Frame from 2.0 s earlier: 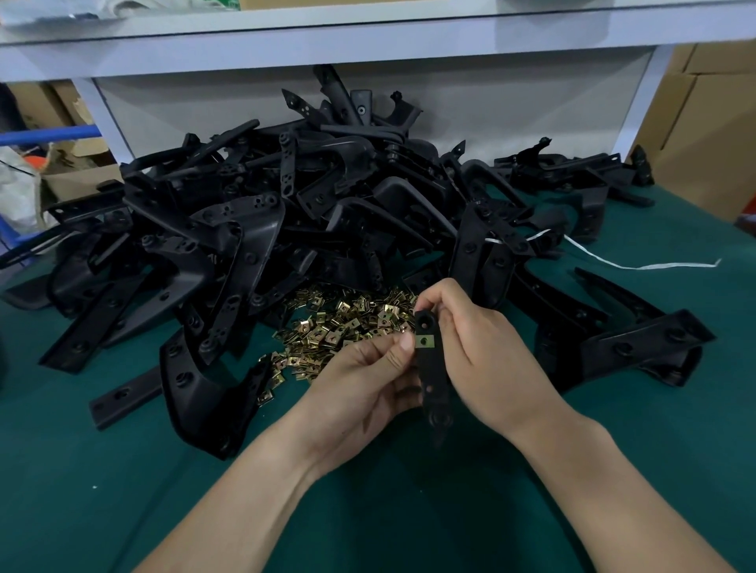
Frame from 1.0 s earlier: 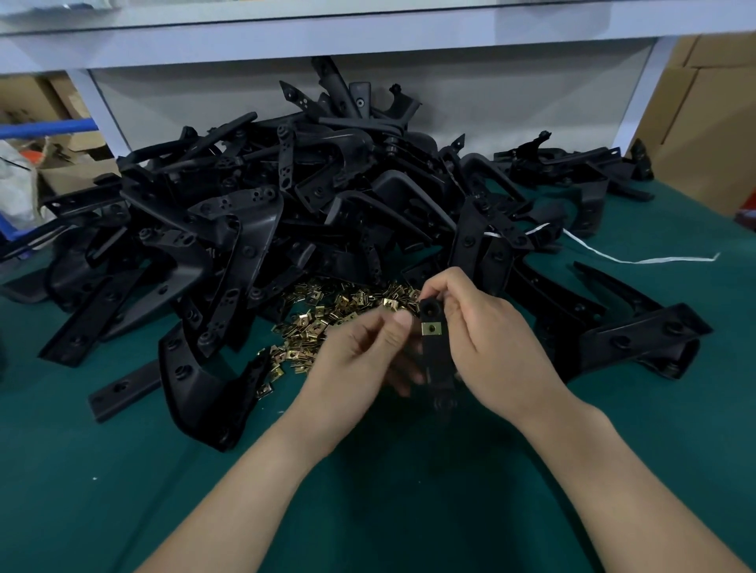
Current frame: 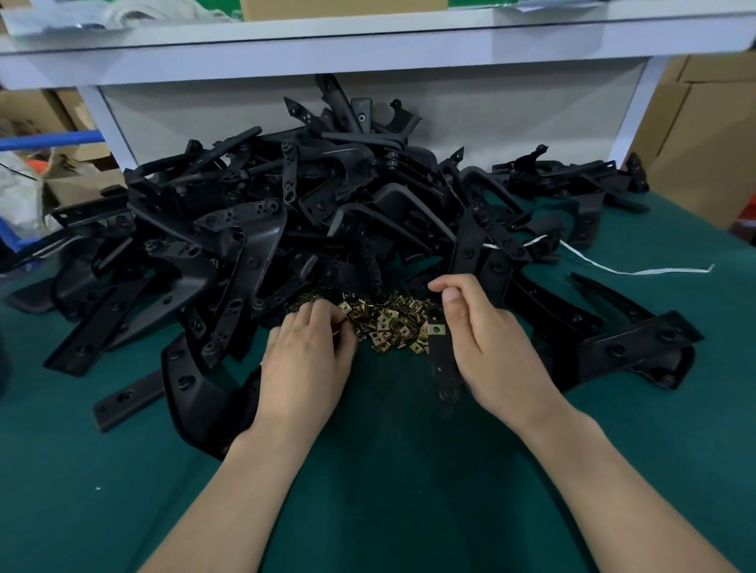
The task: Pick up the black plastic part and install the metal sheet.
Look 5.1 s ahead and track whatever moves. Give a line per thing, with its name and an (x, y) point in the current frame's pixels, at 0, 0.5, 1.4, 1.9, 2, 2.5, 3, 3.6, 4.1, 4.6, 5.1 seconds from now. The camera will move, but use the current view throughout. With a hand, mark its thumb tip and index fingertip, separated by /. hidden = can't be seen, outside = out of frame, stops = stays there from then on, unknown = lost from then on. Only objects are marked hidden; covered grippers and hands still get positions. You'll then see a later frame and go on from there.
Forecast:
brass metal clip: (437, 330) (449, 317) (447, 318) (449, 316) (449, 316) (450, 316) (451, 313) (449, 317) (445, 322) stops
brass metal clip: hidden (394, 314) (430, 338) (437, 350) (438, 350) (440, 354) (440, 353) (439, 358) (439, 364) stops
left hand: (347, 325)/(339, 326) (393, 324)/(406, 351) (412, 347)/(434, 336) (428, 348)/(445, 341) (428, 349)/(446, 340) (429, 353)/(450, 351) (434, 355)/(459, 369) (434, 359)/(456, 375) (435, 361)/(452, 380) stops
right hand: (451, 293)/(430, 290) (461, 281)/(431, 293) (464, 280)/(429, 298) (468, 278)/(431, 297) (467, 278)/(431, 296) (469, 280)/(433, 296) (473, 280)/(438, 294) (472, 284)/(432, 298) (469, 288)/(427, 300) stops

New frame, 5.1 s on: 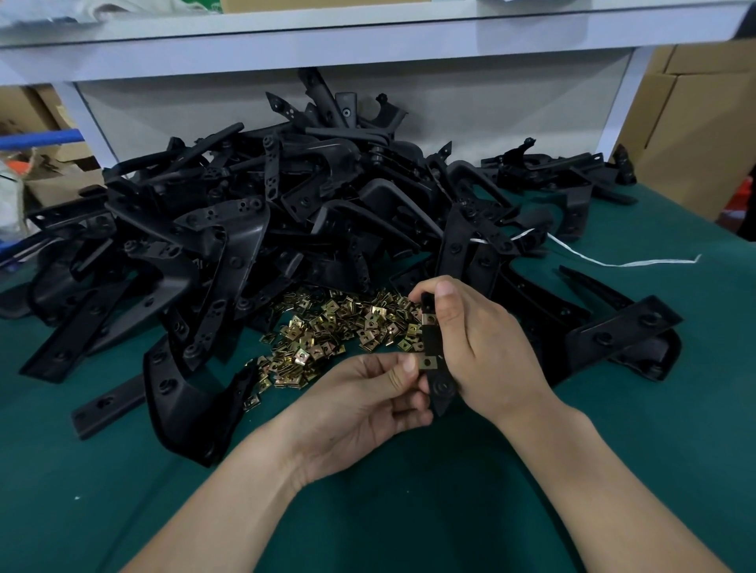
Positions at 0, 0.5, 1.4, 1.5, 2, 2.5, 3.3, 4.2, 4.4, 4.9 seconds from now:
black plastic bracket: (438, 357) (443, 351) (437, 362) (436, 362) (438, 356) (437, 360) (423, 350) (394, 389) (394, 387) (399, 384)
brass metal clip: (429, 319) (439, 314) (432, 326) (432, 327) (433, 322) (431, 327) (386, 315) (355, 327) (357, 325) (362, 326)
brass metal clip: (428, 362) (432, 359) (437, 373) (436, 374) (437, 368) (437, 373) (426, 322) (394, 326) stops
left hand: (422, 363)/(443, 377) (423, 359)/(446, 375) (429, 371)/(443, 388) (427, 371)/(443, 385) (421, 351)/(452, 375) (421, 360)/(448, 376) (386, 320)/(390, 307) (329, 294)/(369, 311) (324, 288)/(365, 307) (356, 313)/(375, 310)
right hand: (451, 284)/(413, 297) (468, 272)/(431, 303) (464, 278)/(423, 305) (466, 278)/(421, 305) (467, 273)/(415, 305) (465, 278)/(411, 308) (448, 264)/(381, 297) (407, 299)/(377, 311) (409, 294)/(382, 306) (409, 297)/(384, 311)

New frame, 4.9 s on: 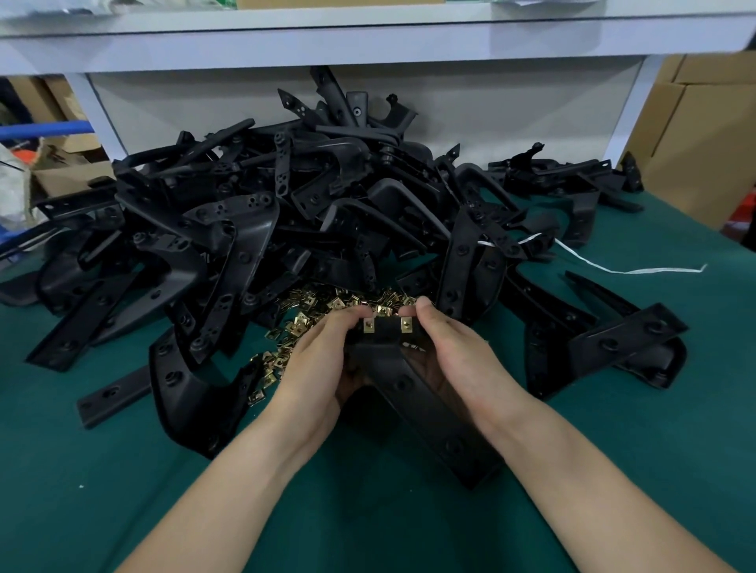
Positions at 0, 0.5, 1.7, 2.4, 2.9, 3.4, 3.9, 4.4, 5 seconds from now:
black plastic bracket: (404, 384) (412, 399) (410, 377) (358, 392) (359, 388) (360, 390) (389, 392) (494, 499) outside
brass metal clip: (369, 325) hidden hidden (340, 334) (344, 331) (345, 332) (348, 330) hidden hidden
brass metal clip: (406, 325) hidden hidden (387, 327) (393, 323) (394, 324) (393, 311) hidden hidden
left hand: (363, 311)/(383, 309) (373, 347)/(377, 354) (367, 308)/(386, 310) (296, 276)/(344, 322) (279, 273)/(340, 323) (281, 275)/(341, 328) (298, 279)/(354, 324) (419, 398)/(438, 396) outside
right hand: (416, 297)/(391, 310) (395, 334)/(390, 339) (420, 305)/(406, 282) (386, 345)/(378, 313) (391, 343)/(384, 307) (397, 345)/(385, 309) (403, 308)/(378, 290) (468, 370)/(430, 351) outside

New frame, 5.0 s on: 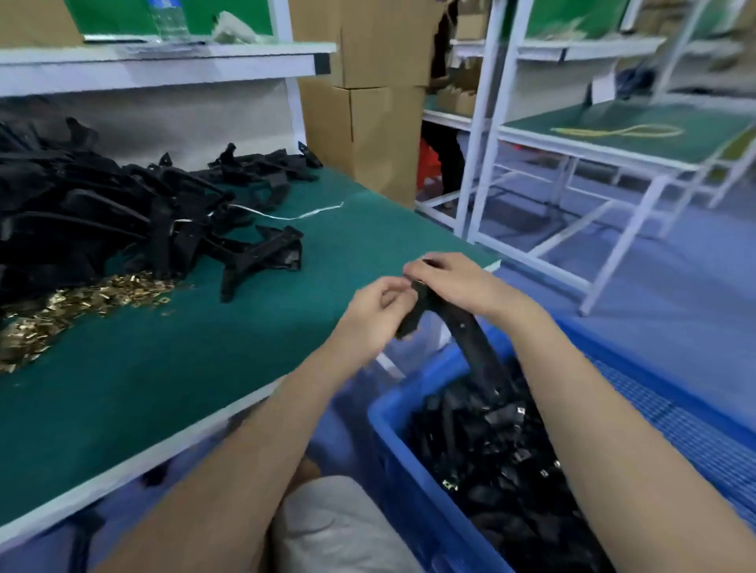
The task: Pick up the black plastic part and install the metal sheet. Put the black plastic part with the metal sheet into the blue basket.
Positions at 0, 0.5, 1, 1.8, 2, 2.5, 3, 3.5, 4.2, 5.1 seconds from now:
black plastic bracket: (159, 236) (159, 236) (159, 236) (159, 236) (165, 232) (169, 227) (84, 266) (79, 271) (96, 280) (158, 281)
left hand: (408, 295)/(412, 295) (391, 306)/(401, 294) (107, 342)/(103, 319) (99, 298)/(72, 293) (99, 300)/(76, 292) (95, 297)/(75, 288) (31, 253)/outside (67, 265)/(60, 248) (91, 282)/(83, 266) (90, 296)/(60, 282)
right hand: (403, 268)/(409, 288) (404, 261)/(393, 262) (153, 310)/(146, 294) (148, 271)/(159, 258) (153, 273)/(164, 263) (159, 253)/(158, 239) (137, 286)/(116, 293) (84, 326)/(74, 310) (102, 243)/(101, 225) (143, 220)/(112, 239)

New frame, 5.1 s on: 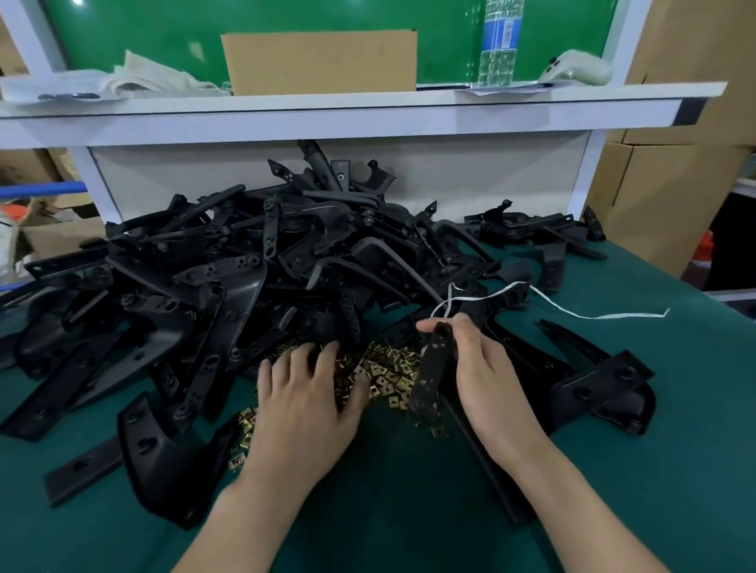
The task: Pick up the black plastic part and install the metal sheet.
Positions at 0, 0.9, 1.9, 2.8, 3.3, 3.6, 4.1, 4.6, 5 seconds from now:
black plastic bracket: (446, 396) (423, 418) (424, 424) (423, 421) (420, 425) (421, 426) (422, 432) (422, 431) (418, 442)
brass metal clip: hidden hidden (382, 357) (393, 358) (394, 355) (393, 363) (394, 363) (393, 360) (393, 367)
left hand: (361, 380)/(333, 345) (358, 376)/(350, 369) (375, 362)/(392, 337) (384, 363)/(395, 347) (384, 360)/(395, 351) (383, 359)/(396, 378) (384, 366)/(397, 359) (381, 366)/(393, 358) (389, 374)/(393, 358)
right hand: (463, 313)/(415, 326) (412, 359)/(393, 367) (409, 359)/(388, 355) (405, 362)/(392, 360) (399, 370)/(391, 361) (399, 372)/(394, 366) (400, 374)/(392, 363) (399, 375)/(395, 371) (395, 383)/(398, 376)

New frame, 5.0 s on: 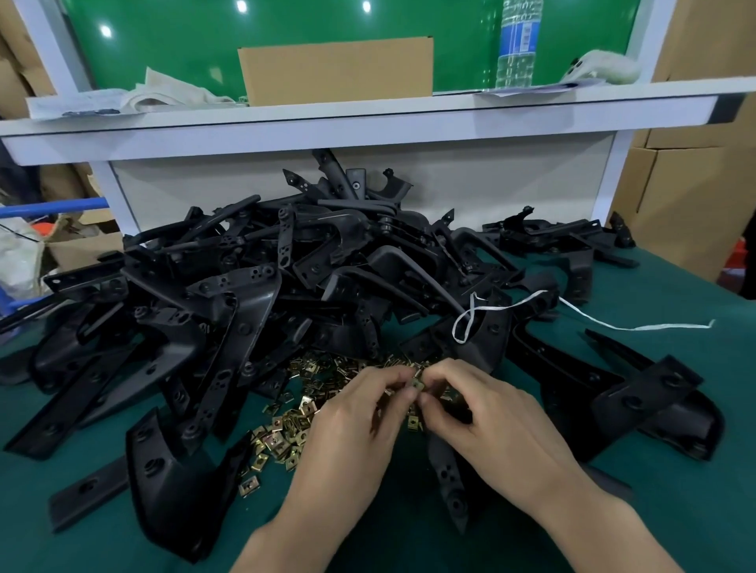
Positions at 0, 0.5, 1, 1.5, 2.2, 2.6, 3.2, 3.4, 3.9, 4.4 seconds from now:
black plastic bracket: (446, 469) (444, 468) (444, 465) (443, 471) (459, 460) (441, 450) (458, 434) (461, 429) (454, 448) (450, 456)
left hand: (412, 392)/(415, 374) (411, 386)/(426, 379) (396, 378)/(420, 377) (397, 377)/(418, 379) (390, 377)/(415, 369) (378, 388)/(396, 384) (384, 396)/(383, 380) (400, 418)/(409, 401) (396, 378)/(399, 366) (403, 373)/(418, 370)
right hand: (418, 402)/(421, 394) (419, 402)/(414, 393) (414, 400)/(420, 398) (414, 398)/(416, 398) (423, 379)/(412, 396) (423, 381)/(418, 409) (454, 363)/(454, 400) (460, 361)/(461, 400) (440, 370)/(427, 388) (431, 375)/(414, 378)

